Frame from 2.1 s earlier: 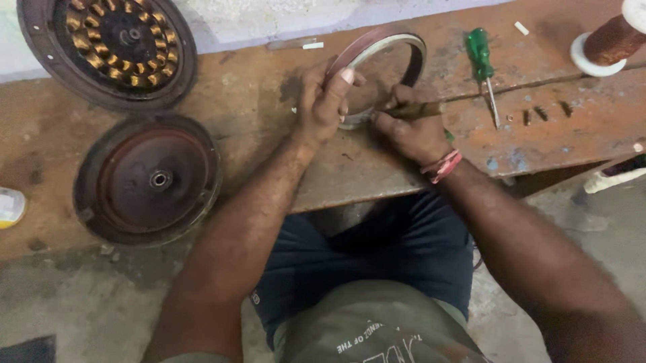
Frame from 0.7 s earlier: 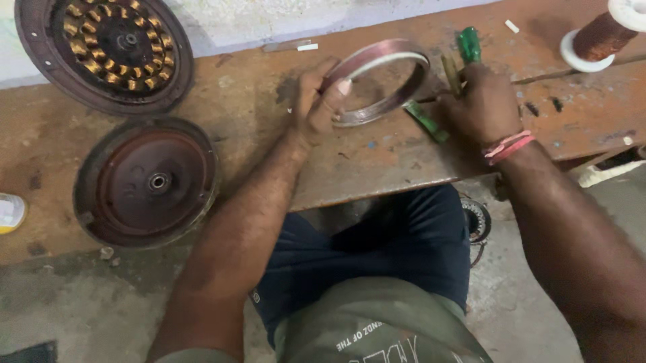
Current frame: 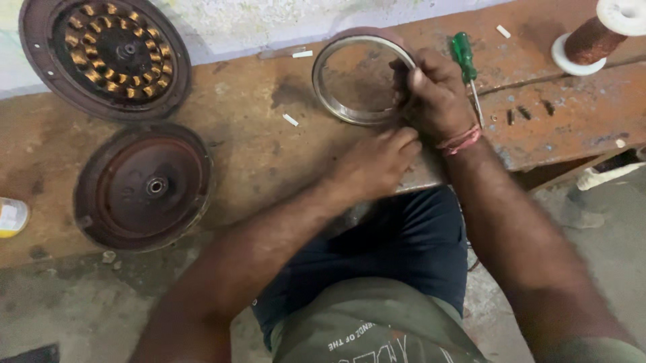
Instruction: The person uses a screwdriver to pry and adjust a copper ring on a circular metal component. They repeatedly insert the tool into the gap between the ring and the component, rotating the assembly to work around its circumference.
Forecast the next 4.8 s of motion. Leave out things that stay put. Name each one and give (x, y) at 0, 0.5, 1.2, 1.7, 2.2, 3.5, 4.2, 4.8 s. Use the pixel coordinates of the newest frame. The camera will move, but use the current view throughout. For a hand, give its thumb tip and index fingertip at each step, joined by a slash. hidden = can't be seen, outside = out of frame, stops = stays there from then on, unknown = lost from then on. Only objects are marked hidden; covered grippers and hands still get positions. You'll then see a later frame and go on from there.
copper-coloured metal ring: (364, 77) (360, 81) (343, 85) (342, 79) (342, 79) (345, 84) (352, 78) (345, 82)
left hand: (412, 161)/(418, 143) (410, 163)/(409, 159) (332, 126)/(328, 117) (356, 134)/(355, 127) (365, 132)/(360, 130) (352, 127)/(349, 130) (375, 124)/(371, 124) (350, 132)/(343, 135)
right hand: (416, 74)/(397, 67) (416, 87)/(391, 64) (403, 69)/(372, 77) (404, 61)/(385, 97) (406, 58)/(391, 76) (402, 60)/(386, 92) (411, 57)/(390, 84) (409, 53)/(389, 87)

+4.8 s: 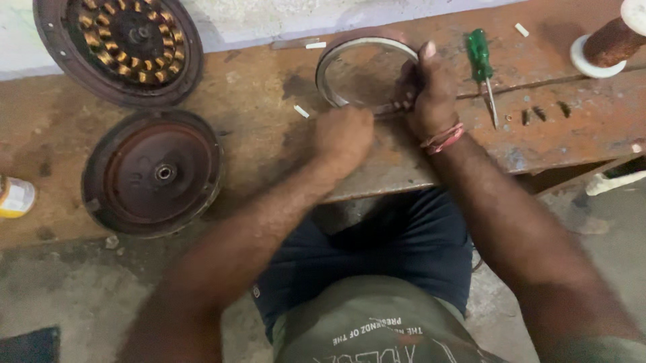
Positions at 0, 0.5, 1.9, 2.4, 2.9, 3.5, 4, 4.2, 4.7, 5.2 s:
copper-coloured metal ring: (367, 74) (371, 73) (366, 74) (366, 76) (369, 74) (370, 73) (373, 77) (372, 78) (379, 70) (381, 72)
flat green scraper tool: hidden hidden hidden hidden hidden hidden (369, 131) (369, 131) (369, 131) (374, 119)
left hand: (367, 126)/(359, 129) (376, 136)/(369, 138) (376, 128)/(373, 132) (372, 132)/(367, 137) (363, 126)/(359, 130) (376, 125)/(373, 129) (351, 111)/(341, 86) (349, 79)/(341, 49) (352, 82)/(339, 35) (371, 77)/(358, 38)
right hand: (436, 47)/(411, 82) (439, 47)/(413, 82) (432, 50)/(406, 82) (430, 52)/(393, 60) (431, 51)/(395, 70) (434, 52)/(404, 84) (445, 51)/(406, 81) (448, 50)/(405, 73) (423, 77)/(430, 79) (373, 133)/(378, 116)

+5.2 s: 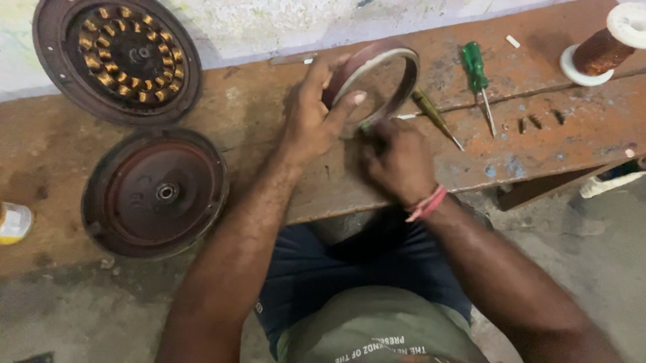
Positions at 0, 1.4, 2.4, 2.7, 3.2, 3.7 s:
copper-coloured metal ring: (371, 88) (381, 80) stops
left hand: (362, 94)/(347, 56) (401, 44)/(390, 23) (400, 52)/(395, 28) (401, 53)/(397, 32) (399, 51)/(391, 29) (398, 49)/(390, 26)
right hand: (366, 147)/(371, 130) (364, 133)/(356, 127) (391, 118)/(380, 97) (355, 125)/(352, 126) (354, 130)/(350, 130) (356, 133)/(354, 128)

